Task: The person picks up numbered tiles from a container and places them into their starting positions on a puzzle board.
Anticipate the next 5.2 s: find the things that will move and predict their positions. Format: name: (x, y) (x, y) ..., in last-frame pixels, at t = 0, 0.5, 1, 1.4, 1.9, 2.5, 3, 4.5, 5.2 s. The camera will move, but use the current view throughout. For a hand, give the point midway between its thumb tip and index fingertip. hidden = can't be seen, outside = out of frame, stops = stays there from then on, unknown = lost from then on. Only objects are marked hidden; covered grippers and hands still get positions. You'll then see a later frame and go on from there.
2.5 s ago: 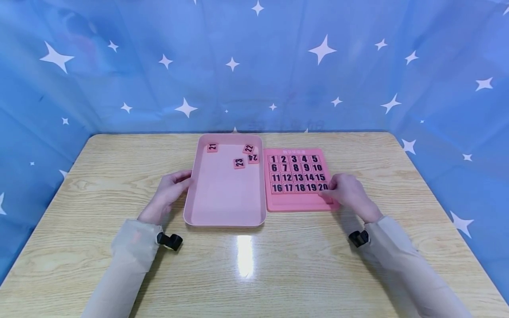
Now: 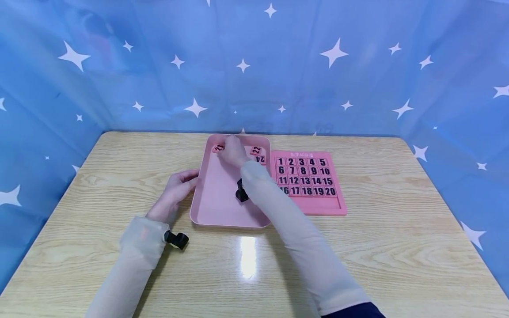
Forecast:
pink number 21 tile: (219, 149) (224, 147) (231, 144) (262, 154) (289, 192) (287, 202) stops

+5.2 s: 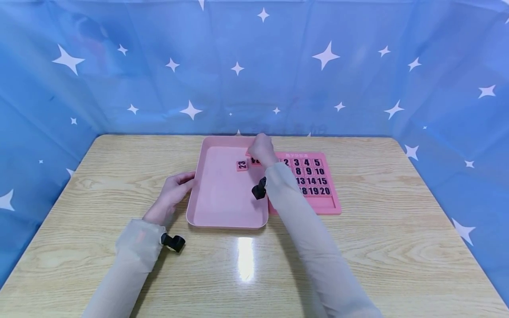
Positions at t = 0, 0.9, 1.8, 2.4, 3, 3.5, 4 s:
pink number 22 tile: (251, 154) hidden (254, 151) (291, 180) (294, 203) stops
right hand: (257, 151) (251, 155) (257, 155) (294, 182) (300, 207) (297, 206) (298, 199)

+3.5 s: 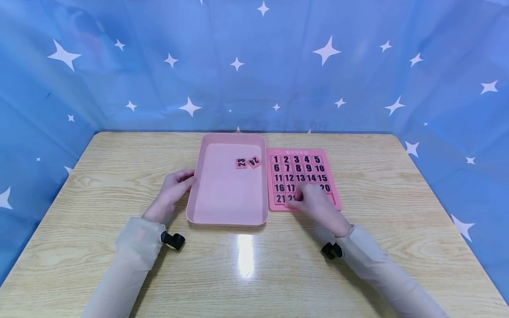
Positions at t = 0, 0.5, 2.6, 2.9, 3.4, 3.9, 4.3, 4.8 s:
pink number 23 tile: (241, 163) (241, 163) hidden (242, 156) (259, 160) (287, 178) (304, 195) (306, 199)

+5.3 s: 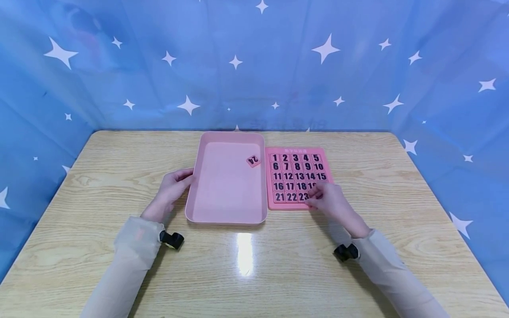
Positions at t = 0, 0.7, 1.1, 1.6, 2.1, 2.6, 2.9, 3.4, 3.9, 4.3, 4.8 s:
pink number 24 tile: (253, 161) (253, 161) (253, 161) (252, 161) (250, 161) (246, 162) (245, 163) (241, 162) (234, 163) stops
right hand: (314, 200) (287, 173) (255, 155) (255, 159) (255, 160) (249, 163) (251, 162) (246, 159) (238, 164) (240, 166) unknown

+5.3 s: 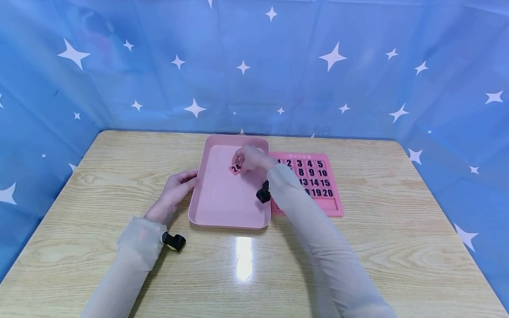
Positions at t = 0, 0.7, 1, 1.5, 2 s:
pink number 24 tile: (236, 168) (256, 161) (288, 171) (320, 203) hidden
right hand: (244, 170) (264, 164) (296, 175) (329, 204) unknown

